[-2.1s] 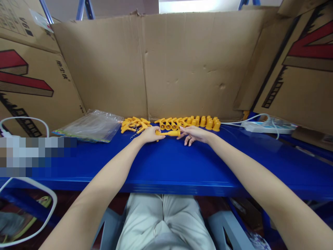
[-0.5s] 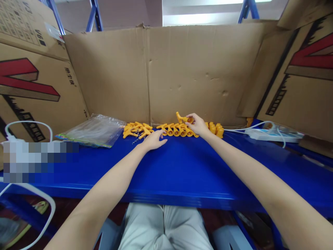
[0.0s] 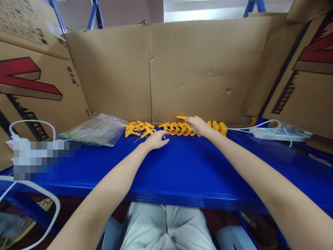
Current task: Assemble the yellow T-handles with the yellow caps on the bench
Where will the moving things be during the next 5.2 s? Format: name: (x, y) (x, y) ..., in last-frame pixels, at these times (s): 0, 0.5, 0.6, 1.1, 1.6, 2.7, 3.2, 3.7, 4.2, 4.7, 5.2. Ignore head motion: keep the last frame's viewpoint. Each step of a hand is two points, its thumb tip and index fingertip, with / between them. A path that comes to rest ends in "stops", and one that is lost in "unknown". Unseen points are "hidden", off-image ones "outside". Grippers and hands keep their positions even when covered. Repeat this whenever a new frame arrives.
yellow T-handle corkscrew with cap: (185, 119) (192, 124) stops
yellow cap: hidden hidden hidden hidden hidden (205, 129) (192, 131) (186, 136) (185, 136) (180, 139) (179, 138)
yellow T-handle corkscrew: hidden hidden hidden hidden hidden hidden hidden (142, 130) (147, 125) (157, 129) (158, 129)
left hand: (168, 140)/(169, 135) (168, 140)/(168, 137) (168, 140)/(168, 137) (168, 140)/(168, 137) (168, 140)/(169, 137) (168, 140)/(169, 137) (154, 134)/(153, 125) (149, 134)/(148, 129) (152, 124)/(150, 123) (155, 122)/(154, 123) (155, 123)/(155, 123)
right hand: (190, 125)/(182, 124) (196, 129)/(189, 126) (195, 131)/(188, 128) (202, 125)/(197, 122) (201, 128)/(198, 125) (204, 128)/(207, 126) (191, 129)/(194, 127) (183, 140)/(186, 139) (183, 140)/(184, 136) (182, 142)/(178, 138) (180, 142)/(177, 138)

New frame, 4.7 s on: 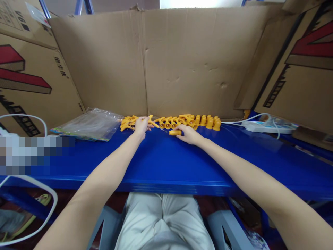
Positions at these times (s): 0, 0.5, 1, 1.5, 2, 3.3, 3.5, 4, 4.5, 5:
yellow T-handle corkscrew: (152, 123) (154, 123) (163, 128) (163, 130) stops
left hand: (151, 116)/(150, 117) (150, 118)/(150, 117) (164, 129)/(164, 122) (163, 135)/(163, 132) (160, 134)/(160, 131) (161, 136)/(160, 134) (161, 136)/(161, 134) (161, 137)/(160, 134) (164, 136)/(161, 134) (166, 136)/(163, 132)
right hand: (177, 136)/(173, 132) (175, 136)/(172, 132) (178, 133)/(175, 129) (177, 132)/(174, 128) (178, 127)/(179, 130) (176, 129)/(179, 134) (176, 127)/(182, 135) (176, 126)/(179, 135) (176, 133)/(172, 129) (174, 134)/(175, 130)

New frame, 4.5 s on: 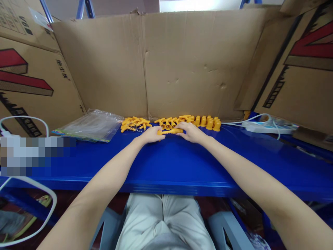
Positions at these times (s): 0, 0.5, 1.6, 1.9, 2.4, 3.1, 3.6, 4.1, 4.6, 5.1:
yellow cap: (177, 131) (178, 131) (176, 133) (178, 133) (176, 133) (177, 132) (185, 111) (184, 120) (187, 121) hidden
yellow T-handle corkscrew: (163, 133) (164, 132) (163, 133) (164, 133) (164, 133) (164, 132) (174, 106) (179, 116) stops
left hand: (164, 137)/(161, 135) (166, 136)/(163, 133) (166, 138)/(162, 134) (167, 138)/(163, 134) (166, 137)/(162, 134) (166, 137)/(163, 133) (163, 134)/(164, 126) (164, 136)/(165, 134) stops
right hand: (176, 134)/(173, 130) (175, 135)/(175, 131) (176, 136)/(177, 132) (175, 129)/(179, 136) (177, 128)/(176, 133) (177, 126)/(177, 132) (183, 108)/(186, 109) (182, 123)/(180, 121) (185, 117)/(186, 117) (205, 128)/(201, 124)

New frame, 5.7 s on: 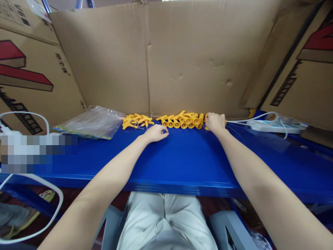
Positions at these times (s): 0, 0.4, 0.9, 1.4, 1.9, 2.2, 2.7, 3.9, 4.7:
yellow cap: (208, 124) (207, 125) (207, 127) (207, 131) (186, 131) (183, 130) (183, 130) (182, 130) (179, 130)
yellow T-handle corkscrew: hidden hidden hidden hidden hidden (131, 121) (129, 119) (158, 119) (151, 133)
left hand: (167, 134)/(167, 134) (167, 134)/(168, 134) (149, 125)/(148, 121) (144, 130)/(142, 124) (145, 127)/(142, 122) (142, 124)/(140, 117) (138, 121)/(138, 118) (154, 119)/(157, 118) (146, 137)/(151, 132)
right hand: (209, 118)/(207, 119) (207, 121)/(207, 120) (205, 127)/(205, 126) (200, 134)/(203, 133) (183, 136)/(186, 133) (181, 135)/(184, 133) (180, 134)/(183, 133) stops

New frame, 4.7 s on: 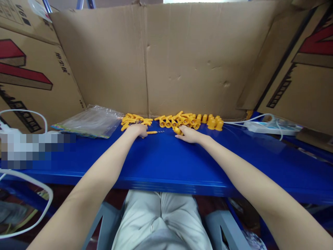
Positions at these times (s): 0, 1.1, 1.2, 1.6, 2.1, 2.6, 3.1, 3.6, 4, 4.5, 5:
yellow T-handle corkscrew: (149, 133) (155, 132) (157, 132) (161, 133) stops
left hand: (144, 137)/(149, 131) (152, 134)/(152, 132) (153, 134)/(154, 132) (158, 137)/(158, 135) (158, 135)/(158, 134) (158, 135)/(158, 132) (162, 135)/(157, 132) (163, 135)/(157, 132) stops
right hand: (176, 136)/(179, 135) (178, 134)/(176, 131) (176, 135)/(174, 131) (174, 137)/(173, 132) (174, 125)/(178, 135) (177, 122)/(177, 136) (176, 134)/(177, 129) (176, 133)/(178, 130) (174, 135)/(173, 128) (172, 133)/(178, 137) (174, 131)/(177, 133)

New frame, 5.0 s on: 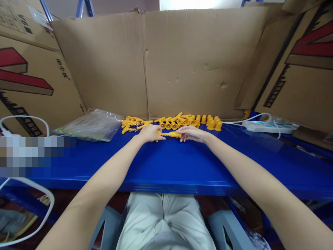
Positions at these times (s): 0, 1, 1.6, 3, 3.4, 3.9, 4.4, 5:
yellow cap: (175, 134) (176, 133) (178, 126) (178, 120) stops
yellow T-handle corkscrew: (162, 133) (162, 133) (164, 126) (173, 118) stops
yellow cap: (211, 124) (211, 124) (211, 124) (211, 124) (211, 124) (210, 125) (205, 128) (200, 128)
left hand: (165, 138)/(160, 133) (164, 136)/(160, 133) (167, 132)/(163, 121) (163, 133)/(163, 133) (163, 134)/(163, 134) (163, 134)/(162, 135) (134, 134)/(136, 130) (133, 131)/(133, 127)
right hand: (174, 132)/(177, 134) (175, 130)/(177, 133) (180, 122)/(180, 123) (180, 123)/(174, 123) (200, 118)/(195, 116) (210, 126)/(209, 125) (202, 131)/(204, 128) (197, 130)/(196, 126)

